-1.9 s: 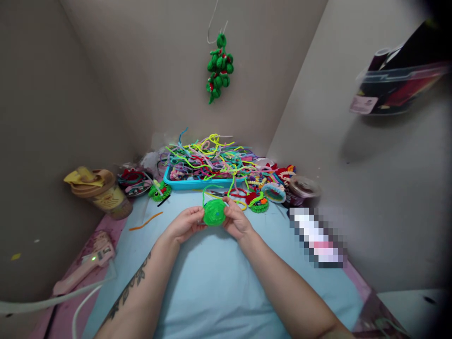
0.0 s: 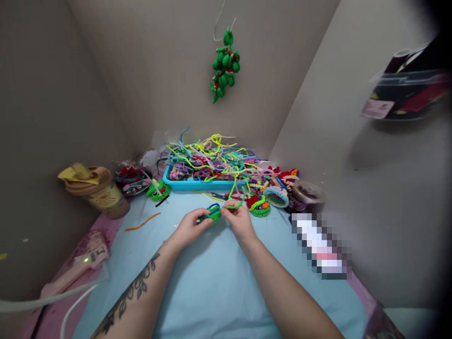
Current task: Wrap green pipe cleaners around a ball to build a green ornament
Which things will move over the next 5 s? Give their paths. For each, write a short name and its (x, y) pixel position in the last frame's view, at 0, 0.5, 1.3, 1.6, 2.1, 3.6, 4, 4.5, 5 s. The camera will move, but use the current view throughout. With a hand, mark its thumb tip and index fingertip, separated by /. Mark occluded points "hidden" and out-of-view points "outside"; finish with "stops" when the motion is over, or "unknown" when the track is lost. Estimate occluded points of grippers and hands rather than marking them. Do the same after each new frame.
green pipe cleaner ornament: (211, 213) (212, 214) (214, 217) (213, 217) (201, 206) (210, 210) (213, 212) (206, 208) (203, 204)
left hand: (214, 221)/(214, 219) (216, 222)/(215, 220) (215, 218)/(213, 218) (213, 216)/(211, 219) (202, 207)/(200, 208) (211, 215)/(207, 211) (216, 224)/(215, 216) (208, 219)/(211, 215) (207, 214)/(208, 211)
right hand: (221, 210)/(223, 209) (221, 209)/(224, 208) (220, 212)/(225, 209) (218, 213)/(223, 210) (222, 209)/(224, 203) (225, 206)/(226, 205) (224, 207)/(226, 207) (212, 221)/(210, 216) (206, 239)/(203, 242)

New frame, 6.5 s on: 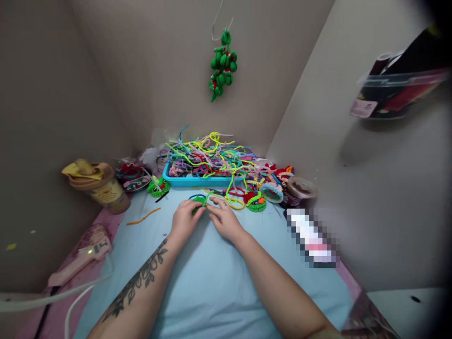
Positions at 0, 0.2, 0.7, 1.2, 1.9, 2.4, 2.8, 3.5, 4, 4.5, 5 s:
green pipe cleaner ornament: (200, 202) (202, 202) (206, 207) (209, 210) (211, 213) (214, 215) (211, 215) (211, 219) (211, 220) (211, 214) (209, 215)
left hand: (204, 208)/(203, 206) (206, 210)/(206, 207) (208, 214)/(209, 209) (208, 209)/(207, 209) (204, 206)/(205, 206) (208, 211)/(207, 214) (207, 210)/(206, 212) (215, 216)/(211, 219) (214, 215)/(211, 219) (210, 213)/(209, 213) (208, 209)/(207, 211)
right hand: (212, 214)/(205, 206) (213, 209)/(210, 203) (210, 219)/(210, 221) (232, 197)/(234, 198) (217, 208)/(213, 200) (215, 213)/(212, 200) (216, 208)/(213, 201) (214, 208)/(215, 207) (214, 211)/(215, 212) (220, 206)/(225, 208) (218, 206)/(223, 205)

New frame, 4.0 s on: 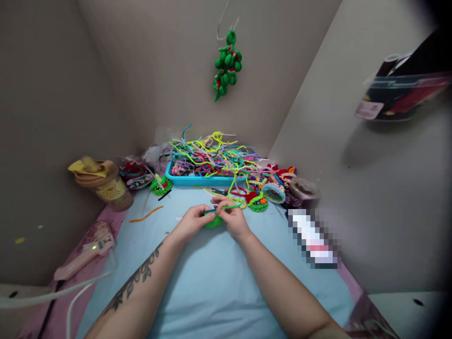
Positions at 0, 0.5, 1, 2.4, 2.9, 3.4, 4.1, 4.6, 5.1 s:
green pipe cleaner ornament: (213, 219) (213, 213) (211, 214) (207, 211) (207, 205) (211, 203) (211, 208) (212, 210) (208, 205)
left hand: (216, 215)/(213, 218) (213, 212)/(211, 212) (210, 208)/(209, 210) (206, 208)/(206, 212) (205, 205)/(205, 207) (207, 206)/(206, 205) (210, 209)/(211, 205) (210, 210)/(211, 208) (207, 206)/(209, 204)
right hand: (216, 210)/(217, 212) (222, 206)/(227, 207) (220, 205)/(225, 205) (224, 204)/(219, 201) (221, 208)/(216, 208) (219, 206)/(223, 206) (220, 204)/(223, 202) (218, 208)/(219, 208) (216, 206)/(217, 202)

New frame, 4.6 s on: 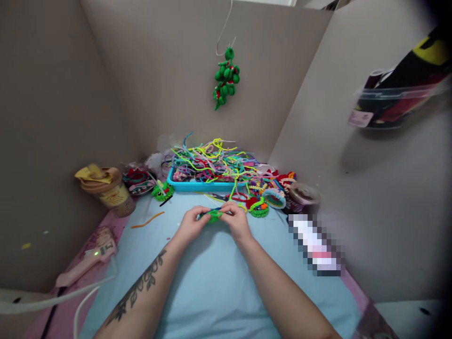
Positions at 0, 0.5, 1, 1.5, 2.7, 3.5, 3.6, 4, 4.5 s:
green pipe cleaner ornament: (213, 216) (209, 211) (211, 215) (211, 211) (213, 224) (212, 225) (212, 226) (210, 214) (213, 215)
left hand: (211, 216)/(212, 214) (208, 212)/(210, 210) (211, 215)/(211, 210) (211, 216)/(212, 215) (214, 221)/(212, 221) (213, 223)/(212, 223) (212, 223)/(212, 223) (208, 212)/(206, 212) (212, 216)/(211, 215)

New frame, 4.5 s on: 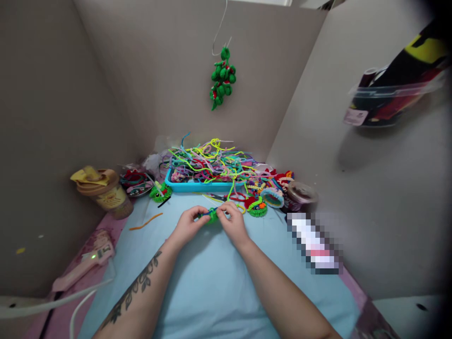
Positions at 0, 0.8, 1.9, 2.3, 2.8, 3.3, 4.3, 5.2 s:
right hand: (220, 210)/(217, 213) (213, 222)/(208, 224) (217, 213)/(215, 212) (215, 213)/(213, 214) (216, 214)/(213, 211) (213, 219)/(211, 219) (216, 212)/(215, 212) (218, 209)/(219, 210)

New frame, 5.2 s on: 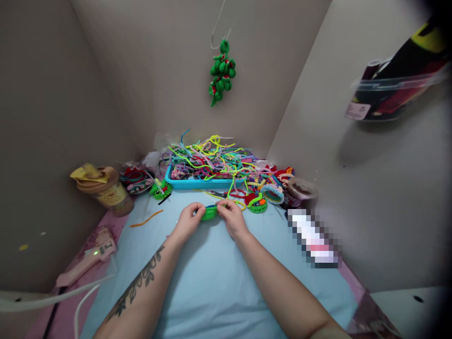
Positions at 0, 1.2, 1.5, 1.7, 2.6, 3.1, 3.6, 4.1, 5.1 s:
right hand: (218, 206)/(219, 206) (215, 211)/(211, 212) (219, 206)/(216, 206) (217, 208)/(215, 209) stops

